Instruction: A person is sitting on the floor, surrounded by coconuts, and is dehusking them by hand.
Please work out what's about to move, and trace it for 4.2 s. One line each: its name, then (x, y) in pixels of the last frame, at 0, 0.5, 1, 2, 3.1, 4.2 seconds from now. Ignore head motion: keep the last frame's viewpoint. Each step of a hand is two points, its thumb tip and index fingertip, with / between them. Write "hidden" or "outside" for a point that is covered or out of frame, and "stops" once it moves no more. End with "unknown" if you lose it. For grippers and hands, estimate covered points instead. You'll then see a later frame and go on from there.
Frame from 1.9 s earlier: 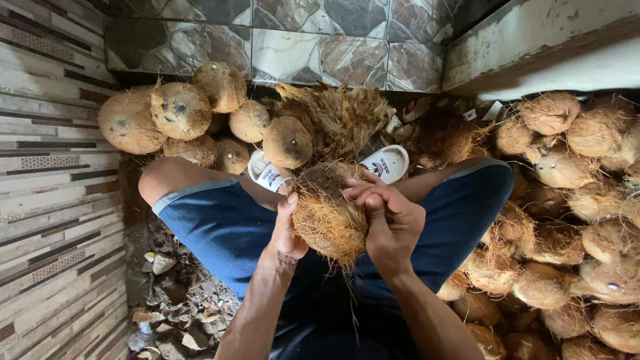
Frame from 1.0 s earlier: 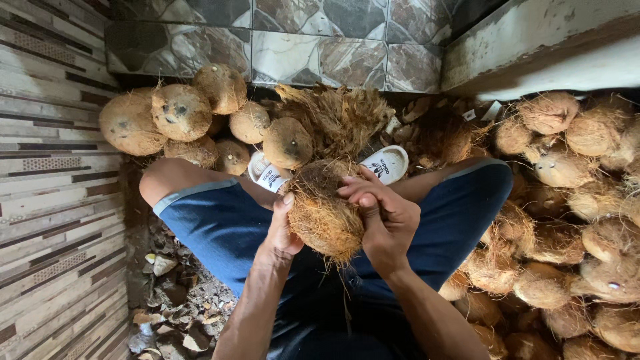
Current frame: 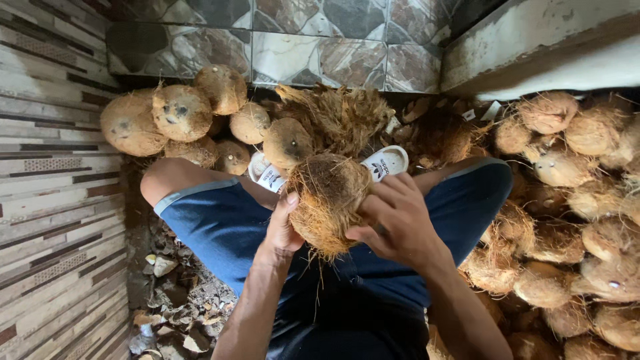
hairy brown coconut: (328, 203) (334, 206) (330, 208) (336, 215) (287, 190) (311, 187)
tuft of coconut husk fibre: hidden hidden hidden hidden (388, 145) (352, 135)
left hand: (304, 184)/(296, 169) (317, 187)/(307, 170) (298, 186)/(315, 182) (317, 202)/(323, 192) (232, 166)/(272, 160) (273, 169)/(295, 167)
right hand: (344, 246)/(369, 226) (372, 195)/(375, 231) (362, 237)/(345, 212) (376, 224)/(362, 244) (376, 153)/(386, 137) (348, 141)/(350, 132)

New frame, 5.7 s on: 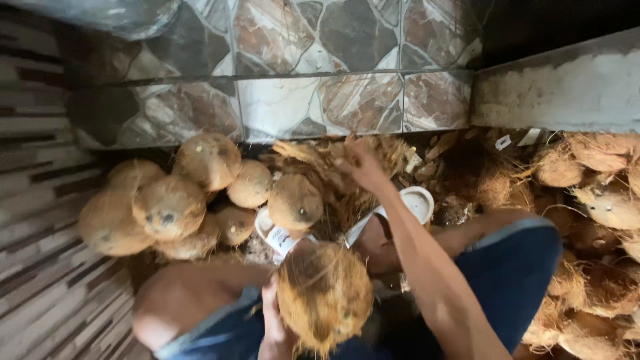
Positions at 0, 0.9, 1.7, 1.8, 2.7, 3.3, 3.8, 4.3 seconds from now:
hairy brown coconut: (324, 294) (373, 358) outside outside outside outside outside outside
left hand: (232, 333)/(304, 278) outside/(318, 318) (323, 356)/(378, 330) (335, 359)/(376, 330) (337, 334)/(353, 305) (335, 334)/(351, 306) (334, 327)/(349, 302) (339, 333)/(347, 297)
right hand: (333, 169)/(346, 146) outside/(388, 280) outside/(352, 353) outside/(357, 359) outside outside outside outside

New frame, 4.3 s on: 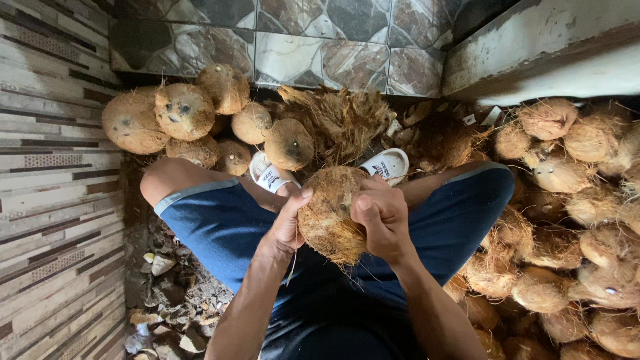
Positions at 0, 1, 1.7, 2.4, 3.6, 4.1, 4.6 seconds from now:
hairy brown coconut: (334, 213) (336, 211) (333, 203) (334, 202) (312, 213) (277, 192) (282, 184)
small strip of coconut husk: hidden hidden hidden (369, 197) (490, 122) (377, 165) (339, 154)
left hand: (320, 191)/(328, 188) (309, 185)/(327, 188) (304, 181)/(319, 182) (298, 182)/(319, 181) (284, 184)/(305, 187) (223, 175)/(269, 164) (241, 166)/(265, 161)
right hand: (367, 199)/(368, 236) (381, 179)/(361, 215) (384, 183)/(365, 199) (393, 180)/(377, 199) (492, 142)/(465, 142) (393, 163)/(381, 157) (337, 164)/(335, 156)

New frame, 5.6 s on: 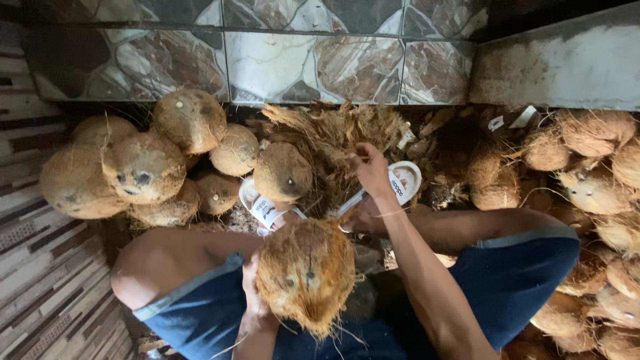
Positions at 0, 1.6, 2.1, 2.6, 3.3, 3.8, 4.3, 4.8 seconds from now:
hairy brown coconut: (305, 273) hidden (311, 278) (344, 313) (348, 356) (351, 357) outside outside
right hand: (350, 160)/(351, 154) (334, 143)/(339, 126) (388, 255)/(346, 220) (393, 314)/(363, 265) outside outside outside outside

